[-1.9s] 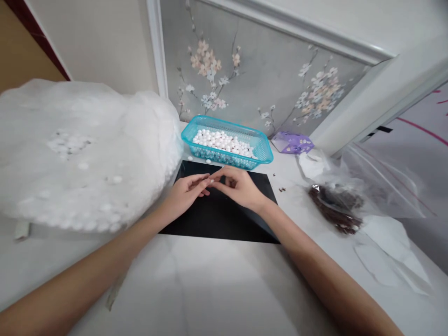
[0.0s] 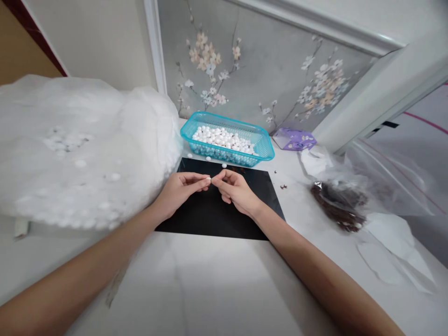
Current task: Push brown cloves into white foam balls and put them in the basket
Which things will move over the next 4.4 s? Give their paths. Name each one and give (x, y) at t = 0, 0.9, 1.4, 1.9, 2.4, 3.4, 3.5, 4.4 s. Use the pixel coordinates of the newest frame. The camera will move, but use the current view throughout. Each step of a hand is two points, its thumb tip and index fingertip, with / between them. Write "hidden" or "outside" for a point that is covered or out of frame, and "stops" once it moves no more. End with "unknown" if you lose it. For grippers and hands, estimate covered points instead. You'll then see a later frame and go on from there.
white foam ball: (225, 165) (225, 165) (225, 165) (225, 165) (222, 165) (211, 186) stops
brown clove: hidden hidden hidden hidden hidden hidden (238, 174) (221, 179)
left hand: (210, 181)/(212, 180) (210, 177)/(213, 177) (209, 176)/(209, 181) (206, 171)/(210, 178) (209, 177)/(211, 181) (215, 186)/(214, 186) (214, 185)/(214, 184) (217, 189)/(215, 187)
right hand: (213, 180)/(218, 182) (215, 176)/(216, 177) (209, 182)/(212, 177) (258, 149)/(259, 142) (223, 167)/(224, 166) (240, 176)/(239, 178) (241, 174)/(240, 175) (227, 181)/(224, 180)

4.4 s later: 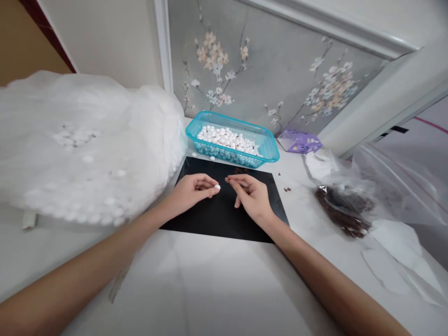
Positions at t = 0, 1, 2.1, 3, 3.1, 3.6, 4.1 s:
white foam ball: (218, 187) (222, 191) (220, 192) (226, 179) (241, 154) hidden hidden
left hand: (221, 189)/(219, 187) (223, 193)/(223, 194) (221, 193)/(222, 191) (222, 188)/(222, 182) (220, 185)/(221, 183) (218, 186)/(219, 190) (208, 175)/(208, 174)
right hand: (232, 181)/(228, 180) (227, 188)/(225, 191) (221, 196)/(221, 194) (229, 183)/(226, 178) (244, 157)/(242, 151) (207, 156)/(215, 162) (211, 162)/(213, 166)

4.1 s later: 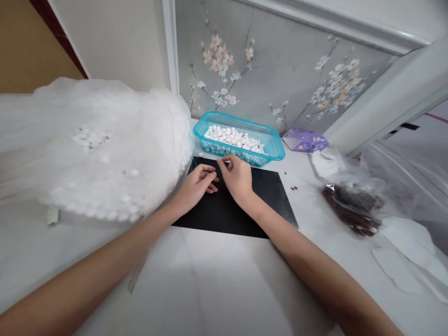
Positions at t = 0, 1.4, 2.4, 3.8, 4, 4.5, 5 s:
left hand: (216, 173)/(216, 172) (259, 173)/(253, 168) (255, 170)/(249, 169) stops
right hand: (219, 161)/(220, 165) (260, 165)/(253, 170) (257, 168)/(256, 171) (258, 173)/(261, 171) (257, 172)/(259, 171) (254, 177)/(249, 178) (258, 172)/(253, 175)

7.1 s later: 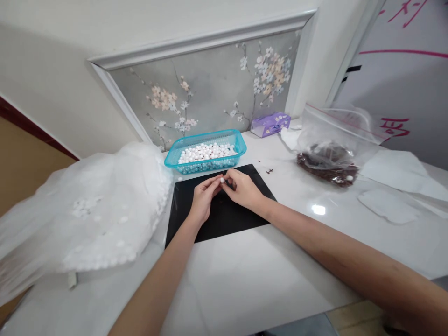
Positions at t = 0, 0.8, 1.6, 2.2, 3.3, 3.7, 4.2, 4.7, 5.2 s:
white foam ball: (222, 179) (221, 161) hidden hidden hidden hidden hidden hidden hidden
white foam ball: hidden hidden hidden (204, 175) (217, 178) stops
left hand: (221, 180)/(223, 176) (209, 176)/(216, 176) (178, 186)/(186, 189) (205, 177)/(208, 175) (218, 178)/(218, 176) (219, 179)/(220, 176) (218, 179)/(221, 177) stops
right hand: (224, 184)/(224, 184) (224, 163)/(223, 159) (177, 179)/(179, 182) (210, 187)/(204, 178) (222, 181)/(225, 184) (222, 179)/(225, 183) (222, 181)/(224, 180) (223, 183)/(214, 177) (224, 184)/(212, 179)

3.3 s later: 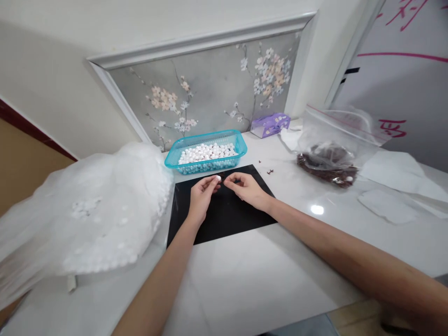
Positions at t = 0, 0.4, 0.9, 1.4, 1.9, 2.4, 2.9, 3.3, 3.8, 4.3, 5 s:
white foam ball: (218, 178) (220, 179) (220, 179) (221, 180) (221, 181) (222, 181) (224, 185) (224, 186) (222, 181) (223, 184) (222, 186)
left hand: (219, 179)/(219, 176) (221, 179)/(222, 177) (220, 179)/(222, 177) (220, 181)/(223, 179) (222, 182)/(224, 180) (220, 182)/(222, 178) (223, 185)/(223, 183) (223, 186)/(223, 184) (220, 180)/(221, 185) (221, 180)/(222, 191) (222, 180)/(226, 192)
right hand: (224, 181)/(226, 184) (224, 180)/(227, 184) (223, 181)/(225, 180) (225, 184)/(215, 178) (226, 185)/(214, 180) (224, 187)/(215, 179) (225, 188)/(225, 189) (225, 189)/(226, 190) (223, 190)/(221, 181) (223, 188)/(224, 186) (223, 188)/(226, 192)

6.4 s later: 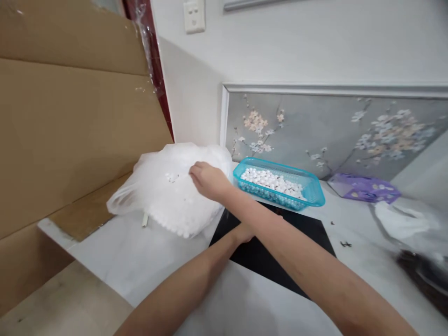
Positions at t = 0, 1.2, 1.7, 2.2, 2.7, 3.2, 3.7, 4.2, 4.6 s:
white foam ball: hidden hidden hidden hidden hidden (270, 218) (280, 217) (279, 221) (278, 220)
left hand: (282, 219)/(284, 225) (288, 224)/(288, 235) (287, 225)/(288, 235) unknown
right hand: (196, 174)/(193, 177) (193, 205)/(189, 204) (185, 221)/(180, 221) (247, 206)/(242, 198) (282, 218)/(278, 211) (290, 215)/(284, 210) (289, 214)/(286, 215) (287, 217)/(281, 219) (285, 217)/(280, 220)

